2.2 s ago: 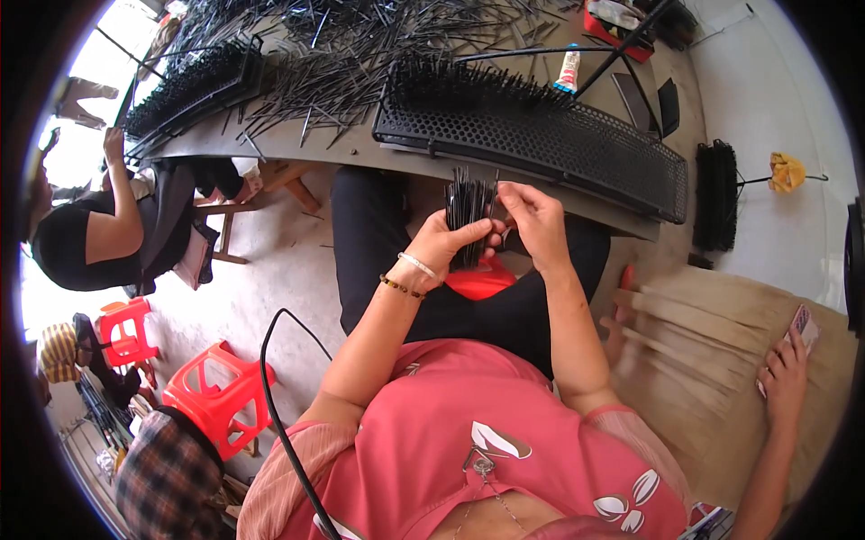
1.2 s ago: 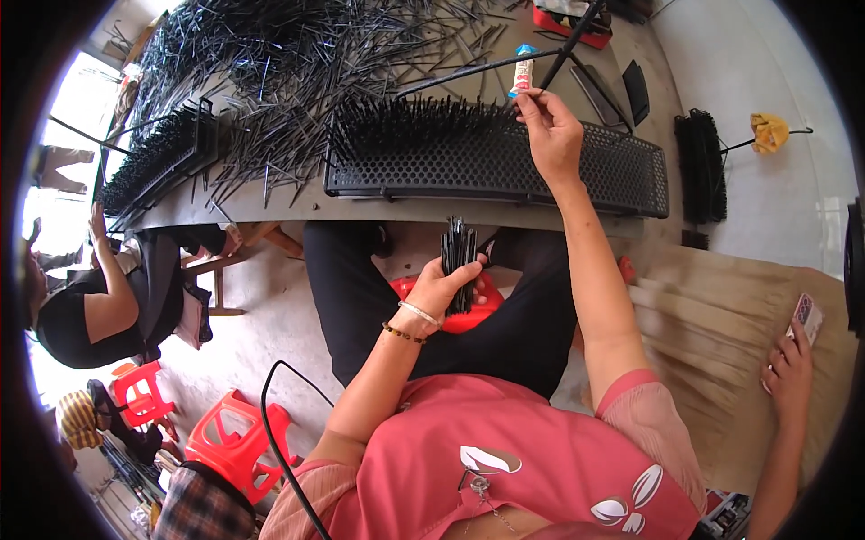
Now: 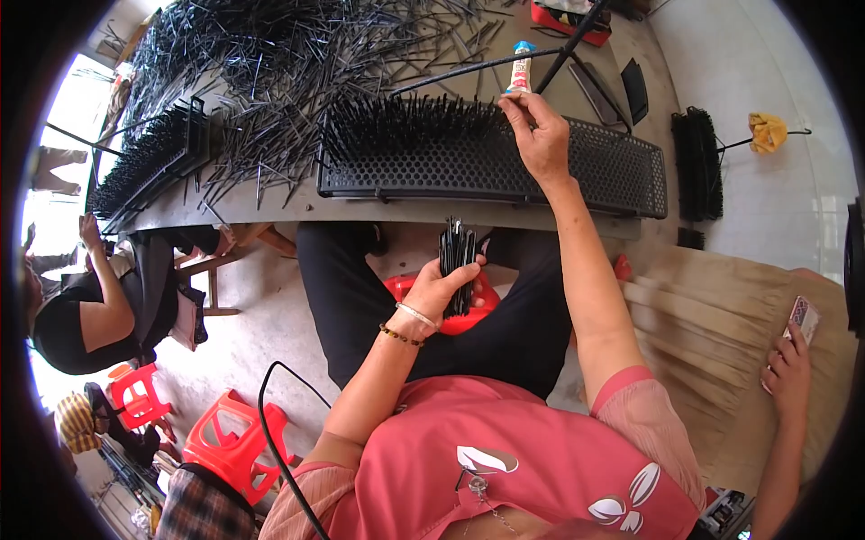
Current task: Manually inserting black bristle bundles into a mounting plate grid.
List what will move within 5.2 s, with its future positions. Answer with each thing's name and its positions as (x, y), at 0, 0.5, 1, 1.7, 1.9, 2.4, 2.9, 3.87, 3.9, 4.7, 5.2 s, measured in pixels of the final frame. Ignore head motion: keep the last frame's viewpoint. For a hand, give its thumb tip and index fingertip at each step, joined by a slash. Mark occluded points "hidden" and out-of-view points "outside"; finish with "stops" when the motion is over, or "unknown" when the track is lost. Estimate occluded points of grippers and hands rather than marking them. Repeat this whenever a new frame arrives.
bundle of black bristle sticks: (458, 262) (459, 264) (460, 263) (460, 264) (460, 263) (463, 258) (463, 260) (464, 261) (464, 261) (451, 243) (444, 250)
left hand: (475, 266)/(481, 265) (477, 267)/(482, 265) (477, 267)/(483, 267) (476, 267)/(482, 267) (476, 266)/(482, 266) (478, 262)/(485, 261) (479, 265)/(486, 261) (478, 267)/(486, 262) (477, 267)/(486, 262) (470, 246)/(477, 241) (461, 247)/(468, 242)
right hand: (504, 105)/(506, 97) (499, 111)/(501, 102) (499, 110)/(503, 100) (498, 114)/(502, 108) (496, 116)/(501, 108) (502, 115)/(513, 92) (501, 114)/(503, 89) (507, 105)/(507, 89) (506, 105)/(507, 89) (492, 172)/(487, 166) (468, 217)/(464, 214)

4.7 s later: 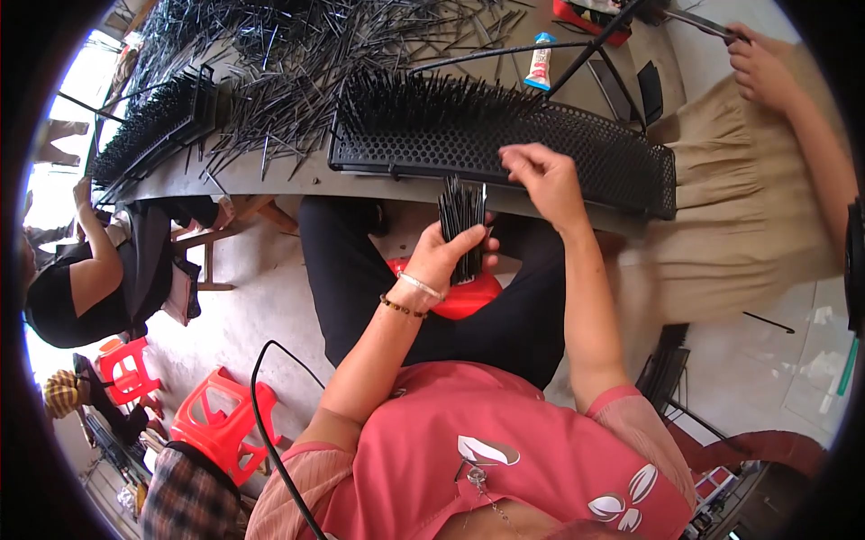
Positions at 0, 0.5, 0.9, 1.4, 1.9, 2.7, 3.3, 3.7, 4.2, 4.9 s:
bundle of black bristle sticks: (462, 225) (454, 233) (450, 231) (453, 237) (455, 236) (445, 228) (450, 236) (450, 236) (451, 236) (444, 226)
black bristle stick: hidden (478, 220) (518, 103) (513, 96) (502, 94) hidden hidden hidden hidden hidden
black bristle stick: hidden hidden hidden hidden hidden (471, 212) (502, 94) (488, 95) (481, 110) hidden
left hand: (482, 230)/(489, 226) (472, 231)/(478, 226) (466, 228)/(470, 226) (470, 235)/(475, 235) (473, 239)/(477, 236) (463, 226)/(469, 220) (468, 235)/(474, 230) (467, 236)/(473, 226) (469, 236)/(473, 226) (462, 221)/(468, 215)
right hand: (509, 158)/(503, 152) (481, 201)/(476, 198) (520, 104)/(525, 90) (514, 91)/(518, 81) (502, 96)/(505, 84) (473, 186)/(468, 183) (506, 90)/(509, 85) (489, 97)/(493, 88) (488, 110)/(489, 99) (507, 142)/(503, 134)

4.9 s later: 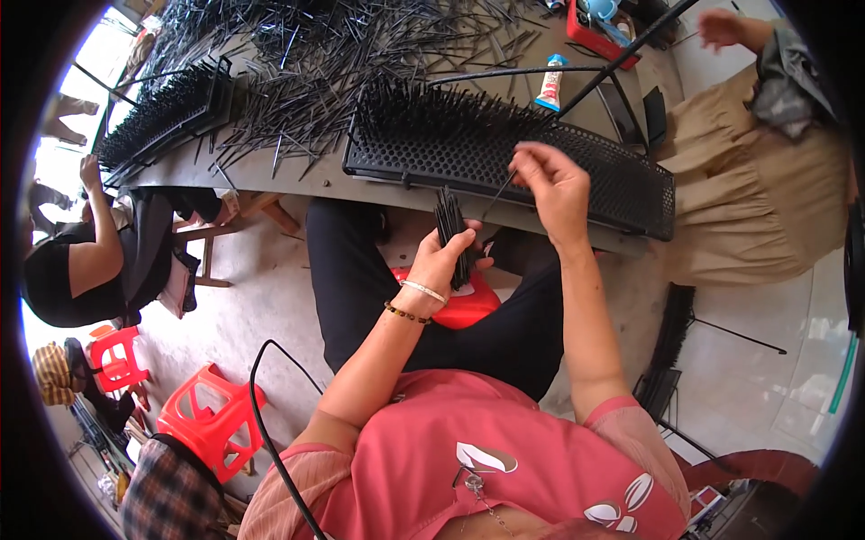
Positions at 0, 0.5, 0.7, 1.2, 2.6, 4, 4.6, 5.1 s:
black bristle stick: (499, 194) (526, 113) (504, 120) hidden hidden hidden hidden hidden
left hand: (470, 231)/(476, 225) (485, 241)/(488, 235) (483, 238)/(482, 234) (483, 236)/(480, 233) (455, 224)/(468, 225) (453, 229)/(464, 229) (456, 231)/(468, 230) (461, 234)/(477, 232)
right hand: (519, 157)/(516, 149) (526, 113)/(530, 103) (506, 120)/(512, 110) (471, 199)/(472, 197) (522, 194)/(521, 182) (478, 120)/(486, 88) (475, 121)/(474, 107) (476, 115)/(477, 112)

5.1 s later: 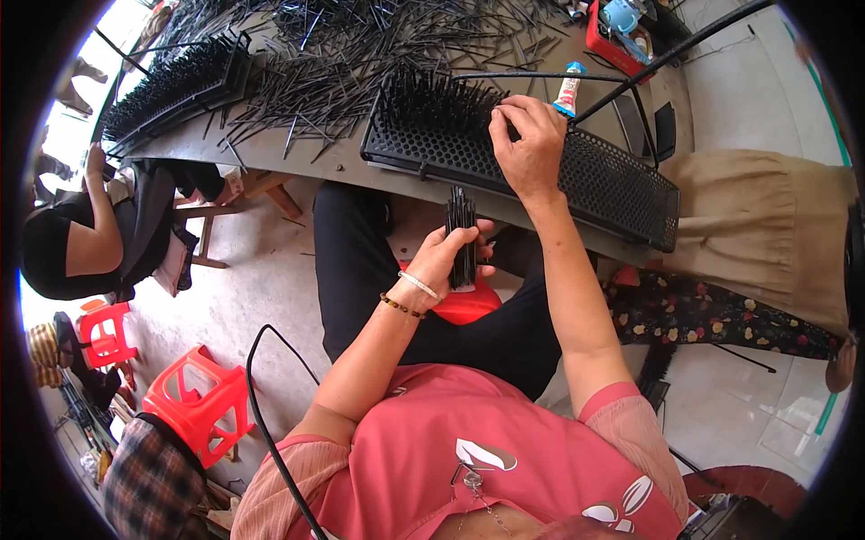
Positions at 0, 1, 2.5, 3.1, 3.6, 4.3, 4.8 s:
bundle of black bristle sticks: (462, 235) (466, 233) (441, 226) (434, 232) stops
left hand: (474, 229)/(489, 229) (487, 232)/(493, 233) (456, 213)/(467, 215) (453, 222)/(464, 223) stops
right hand: (498, 113)/(500, 111) (486, 204)/(482, 207) (518, 171)/(516, 162) (416, 105)/(418, 95) (406, 107)/(407, 96) (399, 116)/(392, 104) (400, 116)/(390, 102)

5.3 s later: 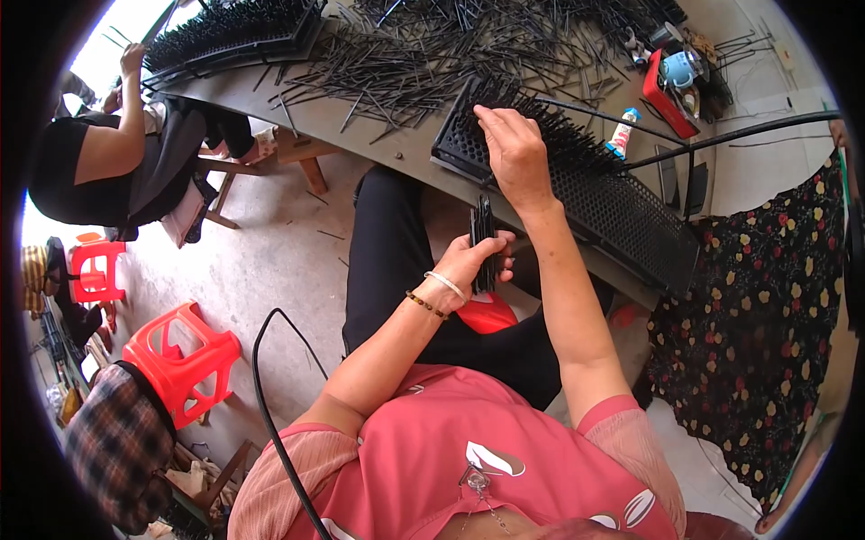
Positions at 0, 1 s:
right hand: (486, 128)/(480, 110) (490, 199)/(490, 198)

